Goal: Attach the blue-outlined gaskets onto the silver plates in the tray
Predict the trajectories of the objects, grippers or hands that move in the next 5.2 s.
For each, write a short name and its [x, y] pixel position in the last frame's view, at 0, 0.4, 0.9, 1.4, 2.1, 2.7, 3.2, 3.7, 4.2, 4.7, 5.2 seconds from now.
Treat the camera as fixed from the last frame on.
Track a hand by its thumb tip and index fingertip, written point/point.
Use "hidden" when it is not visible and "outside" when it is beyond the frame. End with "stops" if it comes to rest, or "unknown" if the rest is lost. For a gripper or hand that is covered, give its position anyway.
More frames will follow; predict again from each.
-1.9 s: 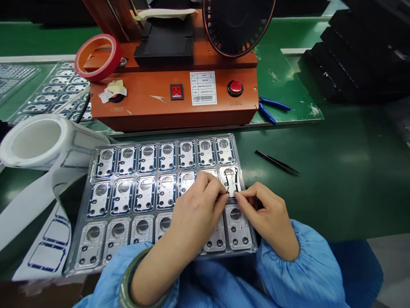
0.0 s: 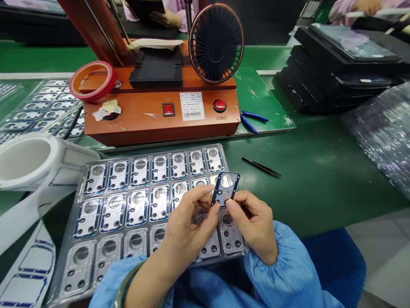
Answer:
silver plate with round holes: [225, 189] [228, 194] [226, 204] [226, 218] [229, 223] [221, 222] [215, 199] [220, 190] [224, 195] stops
blue-outlined gasket: [225, 188] [227, 193] [226, 203] [226, 218] [229, 223] [222, 222] [215, 199] [220, 190] [224, 195] stops
blue-outlined gasket: [23, 289] [23, 289] [23, 289] [23, 289] [23, 289] [23, 289] [23, 289] [23, 289] [23, 289] [23, 289] [32, 296]
white gasket backing strip: [31, 268] [31, 268] [31, 268] [31, 268] [31, 268] [31, 268] [31, 268] [31, 268] [31, 268] [31, 268] [53, 252]
left hand: [213, 208]/[213, 189] [217, 209]/[217, 192] [217, 209]/[217, 210] [216, 206]/[213, 215] [221, 209]/[218, 219] [212, 210]/[212, 217] [200, 192]/[199, 194] [199, 189]/[197, 178] [186, 197]/[191, 191] outside [33, 304]/outside
right hand: [228, 203]/[229, 210] [232, 200]/[233, 213] [234, 198]/[230, 206] [233, 202]/[232, 214] [230, 205]/[235, 222] [224, 213]/[231, 225] [230, 212]/[231, 224] [238, 195]/[239, 201] [236, 197]/[229, 201] unknown

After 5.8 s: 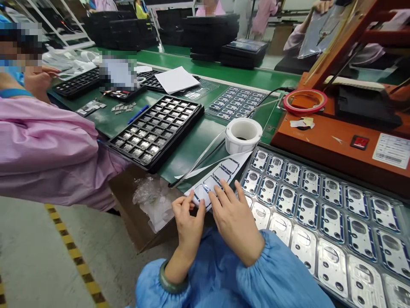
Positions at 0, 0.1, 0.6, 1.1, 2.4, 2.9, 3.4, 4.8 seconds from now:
blue-outlined gasket: [202, 196] [203, 196] [207, 204] [253, 223] [252, 216] [248, 215] [240, 207] [241, 205]
left hand: [201, 200]/[194, 191] [201, 199]/[196, 191] [199, 210]/[199, 208] [229, 223]/[212, 199] [230, 213]/[235, 206] [235, 215]/[235, 221] [232, 208]/[231, 212] [232, 209]/[232, 211]
right hand: [214, 205]/[209, 194] [214, 203]/[210, 192] [217, 203]/[210, 190] [272, 233]/[264, 214] [271, 231]/[269, 241] [259, 230]/[257, 239] [249, 219]/[246, 227] [247, 217]/[244, 224]

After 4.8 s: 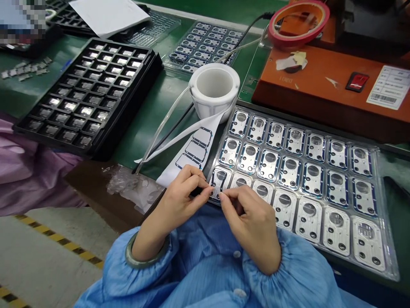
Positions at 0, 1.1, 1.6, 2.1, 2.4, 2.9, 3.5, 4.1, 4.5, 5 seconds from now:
blue-outlined gasket: [218, 181] [218, 180] [219, 180] [219, 180] [220, 180] [220, 181] [219, 184] [216, 181] [217, 184] [229, 183]
left hand: [209, 188]/[208, 191] [205, 189]/[205, 193] [208, 187]/[209, 190] [209, 188]/[209, 190] [210, 187]/[209, 189] [210, 187]/[210, 190] [209, 191]/[208, 190] [202, 186]/[203, 193] [203, 188]/[206, 193] [211, 192]/[218, 191]
right hand: [225, 194]/[223, 202] [226, 195]/[224, 201] [225, 194]/[223, 201] [225, 192]/[223, 200] [225, 193]/[222, 200] [226, 196]/[223, 200] [225, 197]/[224, 202] [225, 195]/[224, 203] [226, 199]/[223, 206] [237, 202]/[236, 204]

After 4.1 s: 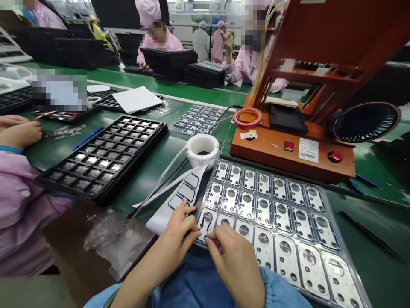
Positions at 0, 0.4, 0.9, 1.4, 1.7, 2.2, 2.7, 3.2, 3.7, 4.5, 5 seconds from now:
blue-outlined gasket: [206, 223] [206, 225] [215, 223] [221, 223] [219, 224] [216, 228] [215, 235] [212, 239] [208, 246] [206, 251] [204, 249]
silver plate with round holes: [206, 224] [206, 224] [215, 223] [221, 222] [219, 224] [216, 228] [215, 235] [212, 239] [208, 246] [206, 251] [204, 249]
left hand: [193, 230]/[194, 237] [194, 231]/[196, 236] [199, 233]/[205, 231] [195, 232]/[190, 212] [204, 229]/[204, 217] [207, 232]/[206, 224] [205, 234]/[204, 231] [202, 233]/[205, 233] [198, 234]/[201, 240] [192, 236]/[197, 245] [191, 232]/[194, 244]
right hand: [213, 238]/[212, 246] [213, 239]/[211, 248] [221, 242]/[220, 243] [226, 242]/[226, 244] [225, 242]/[223, 244] [222, 246]/[221, 248] [220, 253]/[221, 259] [220, 259]/[221, 264] [217, 265]/[218, 271] [216, 271]/[217, 276] [220, 267]/[215, 267]

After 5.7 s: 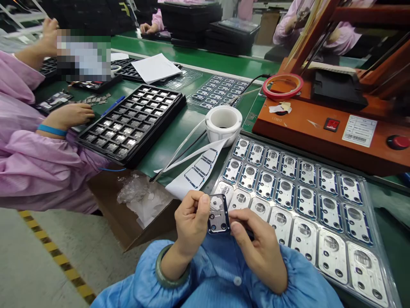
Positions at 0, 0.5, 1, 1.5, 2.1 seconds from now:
blue-outlined gasket: [218, 214] [229, 229] [235, 235] stops
silver plate with round holes: [218, 214] [229, 230] [235, 236] stops
left hand: [206, 195]/[207, 208] [222, 208]/[219, 221] [229, 213]/[226, 227] stops
right hand: [233, 224]/[228, 221] [239, 217]/[238, 229] [243, 214]/[245, 233] [247, 221]/[239, 232] [245, 221]/[238, 232]

